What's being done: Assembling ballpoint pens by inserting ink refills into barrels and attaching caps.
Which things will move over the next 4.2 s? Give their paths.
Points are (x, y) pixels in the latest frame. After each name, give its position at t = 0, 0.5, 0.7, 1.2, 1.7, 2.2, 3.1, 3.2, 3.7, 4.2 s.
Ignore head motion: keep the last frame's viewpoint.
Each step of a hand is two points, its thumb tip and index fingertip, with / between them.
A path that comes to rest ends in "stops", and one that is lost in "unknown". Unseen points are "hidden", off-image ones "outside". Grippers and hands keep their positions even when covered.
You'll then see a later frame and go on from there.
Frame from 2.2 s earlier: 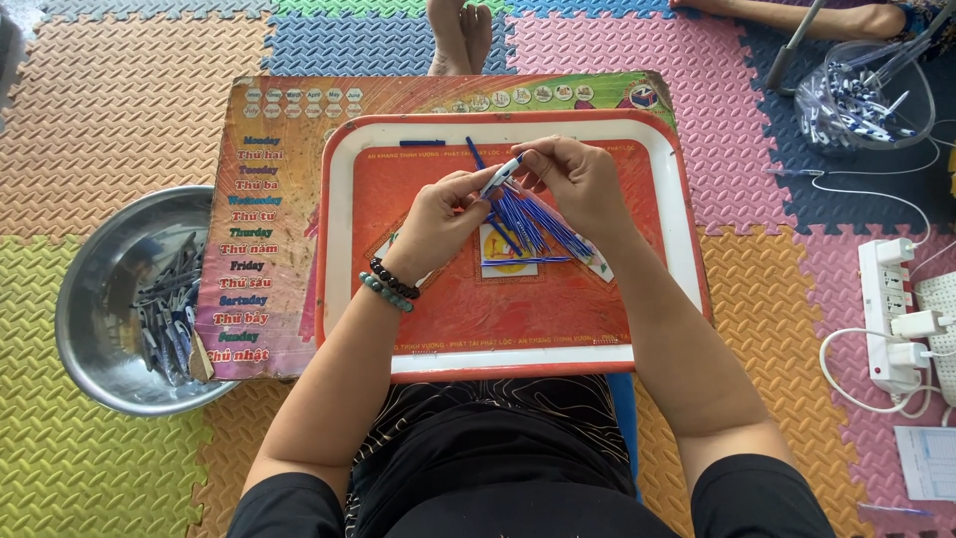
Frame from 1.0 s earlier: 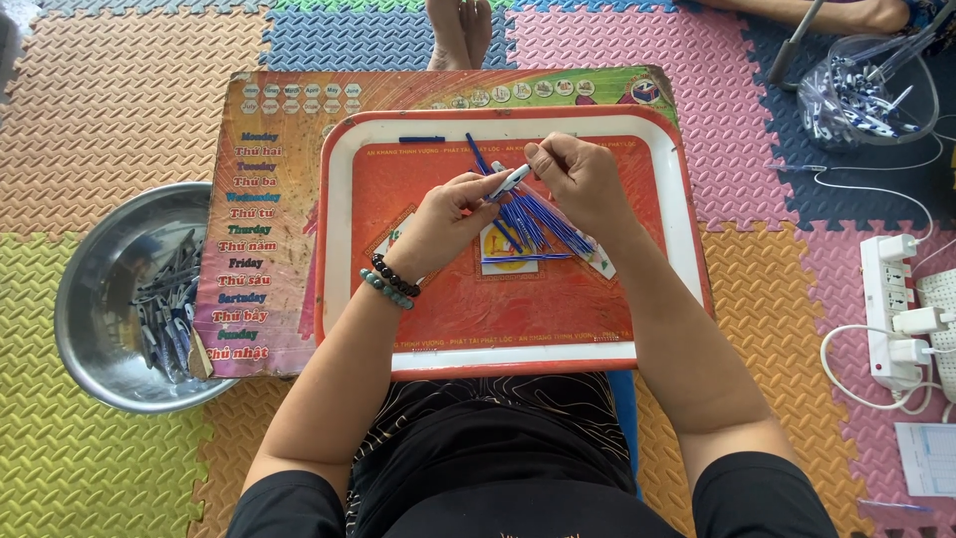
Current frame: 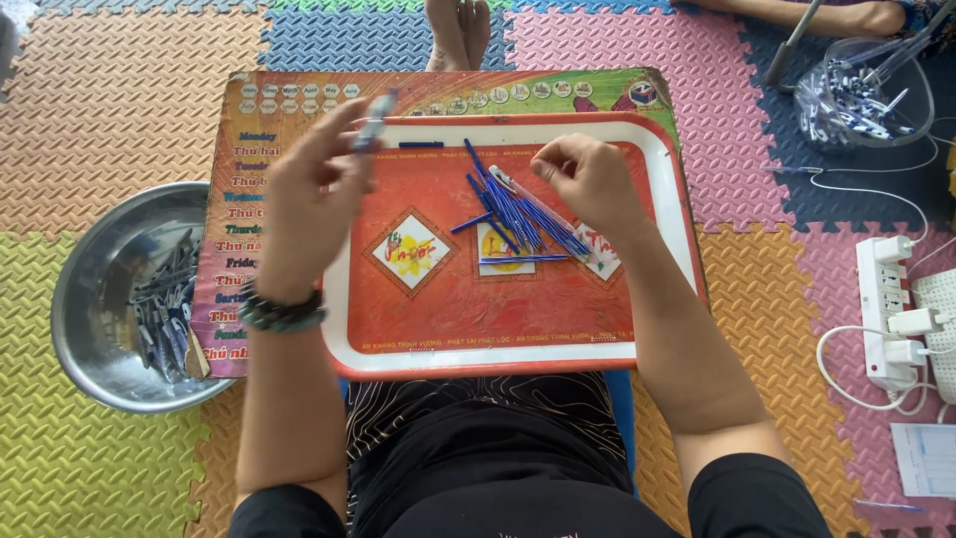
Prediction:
white and clear pen barrel: (515, 188) (515, 188) (515, 188) (522, 187) (482, 174) (507, 201) (482, 188) (467, 173) (454, 171) (448, 166)
left hand: (364, 161)/(360, 102) (165, 246)/(144, 220) (244, 184)/(226, 143) (484, 202)/(492, 179) (481, 172)/(486, 158) (506, 205)/(513, 179) (481, 185)/(489, 158) (466, 171)/(473, 144) (451, 167)/(457, 143) (447, 161)/(451, 136)
right hand: (533, 164)/(538, 162) (509, 231)/(519, 217) (516, 220)/(518, 212) (536, 207)/(536, 199) (500, 187)/(498, 176) (522, 152)/(532, 149) (516, 162)/(516, 161) (506, 176)/(510, 172) (512, 222)/(508, 214) (510, 250)/(513, 239)

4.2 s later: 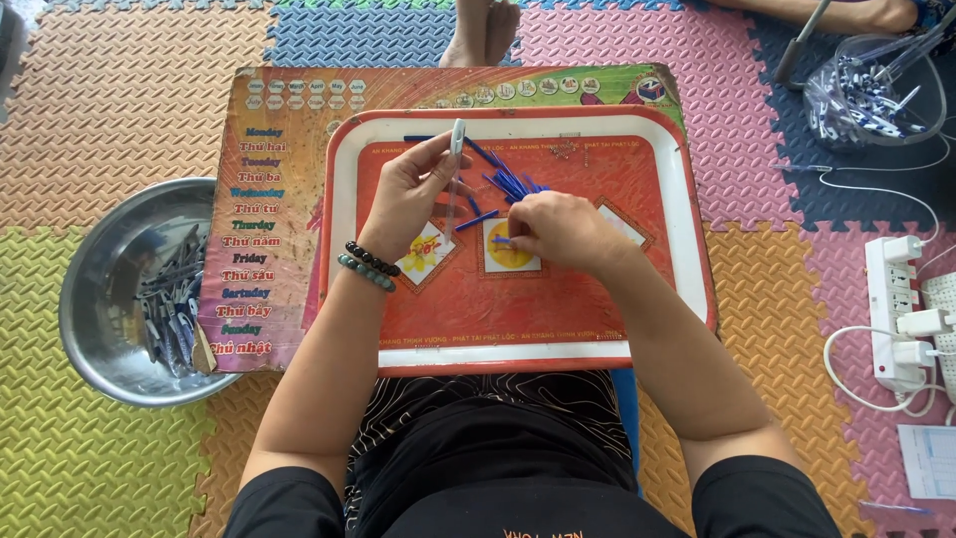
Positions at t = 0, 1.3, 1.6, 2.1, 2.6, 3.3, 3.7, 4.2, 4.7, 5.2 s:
white and clear pen barrel: (454, 161) (497, 207) (490, 199) (475, 178) (490, 198) (499, 208) (499, 206) (497, 201) (499, 200) (496, 190)
thin blue ink refill: (526, 242) (547, 143) (498, 184) hidden hidden hidden hidden hidden hidden hidden
left hand: (452, 156)/(457, 131) (500, 209)/(518, 192) (489, 196)/(500, 169) (476, 175)/(487, 146) (491, 193)/(499, 155) (502, 207)/(514, 169) (502, 207)/(514, 167) (497, 202)/(508, 171) (498, 203)/(510, 169) (499, 192)/(506, 166)
right hand: (515, 247)/(518, 236) (562, 123)/(579, 102) (520, 159)/(514, 157) (516, 212)/(520, 204) (533, 151)/(542, 124) (544, 140)/(553, 118) (543, 141)/(552, 119) (550, 136)/(557, 114) (535, 146)/(546, 129) (540, 142)/(541, 133)

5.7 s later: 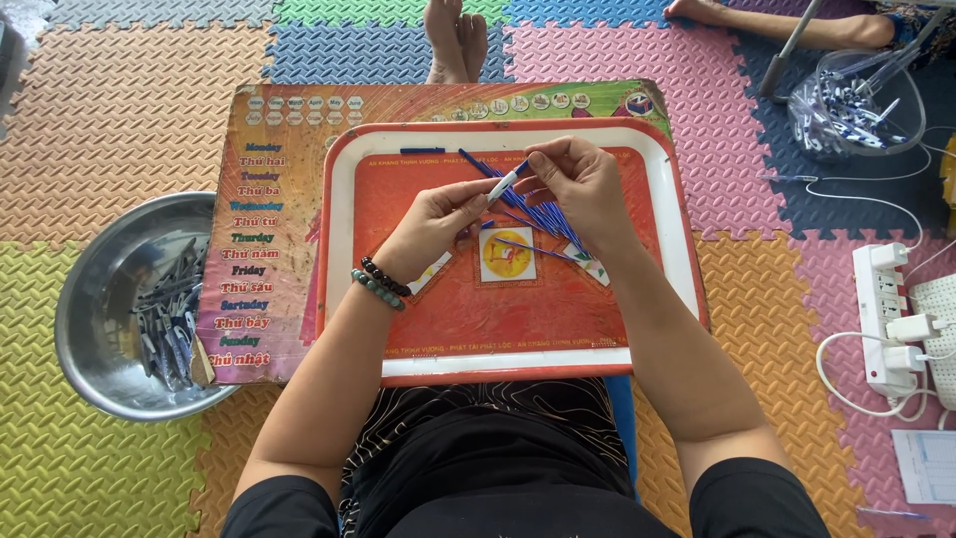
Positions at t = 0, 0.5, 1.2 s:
white and clear pen barrel: (493, 196) (491, 198) (447, 168)
left hand: (484, 200)/(498, 180) (482, 198)/(498, 182) (441, 168)/(448, 144)

